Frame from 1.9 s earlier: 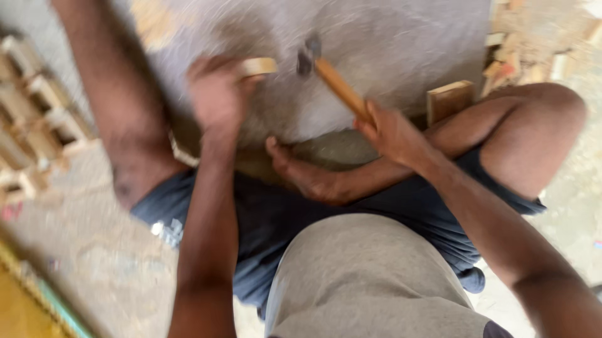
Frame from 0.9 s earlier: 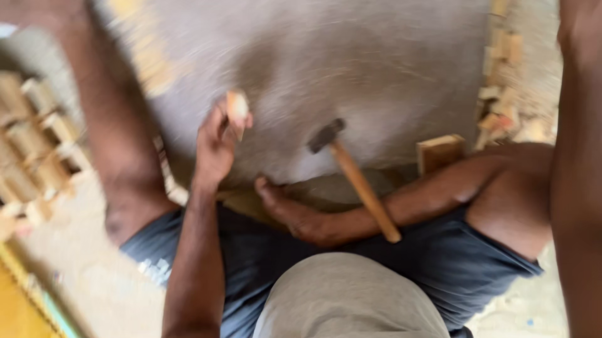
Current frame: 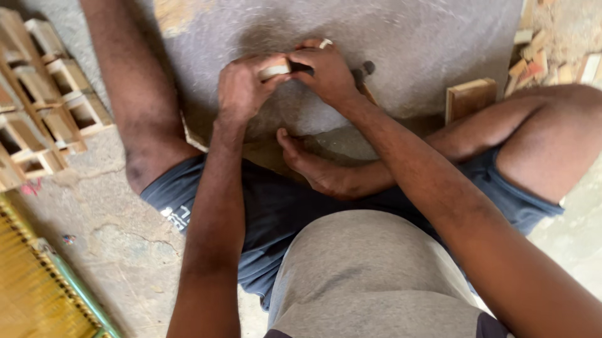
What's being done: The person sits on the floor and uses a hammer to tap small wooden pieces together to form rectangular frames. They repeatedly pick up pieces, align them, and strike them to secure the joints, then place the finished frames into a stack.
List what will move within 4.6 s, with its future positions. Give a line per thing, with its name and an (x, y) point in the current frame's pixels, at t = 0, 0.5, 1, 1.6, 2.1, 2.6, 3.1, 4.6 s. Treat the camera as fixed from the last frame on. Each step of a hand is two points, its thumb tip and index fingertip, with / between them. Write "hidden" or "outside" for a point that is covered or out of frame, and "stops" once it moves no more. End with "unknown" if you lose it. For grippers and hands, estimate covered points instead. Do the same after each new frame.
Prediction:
wooden-handled hammer: (365, 86) (354, 89) (339, 91) (329, 67) (386, 120) (386, 120) (386, 120) (369, 81)
tan wooden slat: hidden hidden hidden hidden hidden (384, 14) (298, 84) (286, 58)
small wooden end block: (289, 66) (288, 66) hidden hidden (300, 56) (297, 62) hidden hidden
left hand: (288, 79)/(281, 55) (286, 77)/(280, 56) (283, 70)/(278, 56) (280, 78)/(278, 60) (262, 83)/(259, 62) (249, 56)/(244, 40) (287, 72)/(299, 56) (297, 68)/(289, 46)
right hand: (292, 76)/(289, 57) (325, 94)/(336, 53) (344, 118)/(346, 104) (342, 102)/(354, 95) outside (397, 47)/(377, 49) (316, 107)/(321, 94) (369, 120)/(382, 90)

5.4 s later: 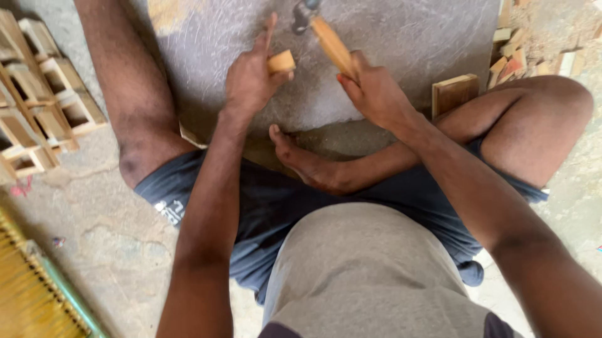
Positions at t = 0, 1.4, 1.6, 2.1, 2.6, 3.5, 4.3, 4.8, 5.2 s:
wooden-handled hammer: (329, 45) (344, 82) (363, 54) (351, 55) (374, 71) (379, 136) (363, 134) stops
small wooden frame assembly: (281, 69) (265, 66) (269, 58) (264, 64) (251, 73) (266, 59) outside outside outside
tan wooden slat: (280, 62) (257, 61) (263, 52) (258, 59) (246, 71) (263, 47) outside outside outside
left hand: (290, 77)/(272, 26) (295, 61)/(293, 43) (294, 59)/(288, 40) (298, 62)/(288, 46) (324, 69)/(312, 23) (255, 72)/(244, 61) (104, 57)/(102, 59) (108, 57)/(114, 49) (150, 55)/(155, 87)
right hand: (339, 81)/(351, 70) (338, 99)/(345, 103) (359, 88)/(364, 76) (364, 91)/(370, 62) (374, 105)/(382, 85) (376, 152)/(381, 152) outside (192, 66)/(194, 63) (357, 44)/(358, 41)

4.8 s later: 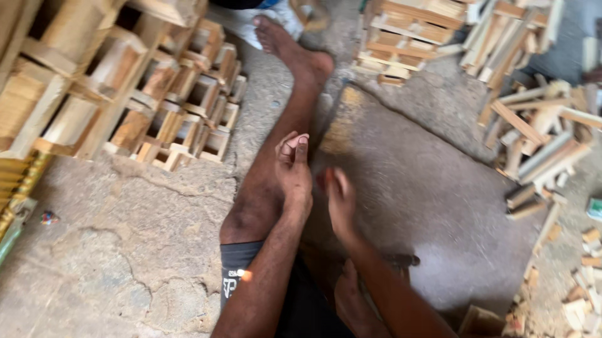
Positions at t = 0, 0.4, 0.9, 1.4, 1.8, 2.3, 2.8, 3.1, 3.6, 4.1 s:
pale wooden slat: (529, 208) (529, 208) (529, 208) (529, 208) (529, 208) (501, 259) (357, 213) (337, 201) (353, 204) (348, 196)
small wooden block: hidden hidden hidden hidden hidden hidden hidden (569, 311) outside (413, 268)
left hand: (304, 139)/(307, 135) (326, 155)/(310, 172) (338, 163)/(325, 174) (355, 180)/(348, 175) (365, 192)/(360, 184) (413, 232)/(421, 214) (362, 209)/(366, 201) (342, 198)/(339, 187) (357, 199)/(356, 191) (349, 192)/(356, 176)
right hand: (330, 174)/(325, 170) (431, 238)/(428, 235) (415, 248)/(415, 243) (452, 254)/(451, 251) (522, 211)/(533, 219) (505, 278)/(502, 269) (558, 314)/(564, 305) (559, 303)/(581, 319) outside (416, 274)/(416, 258)

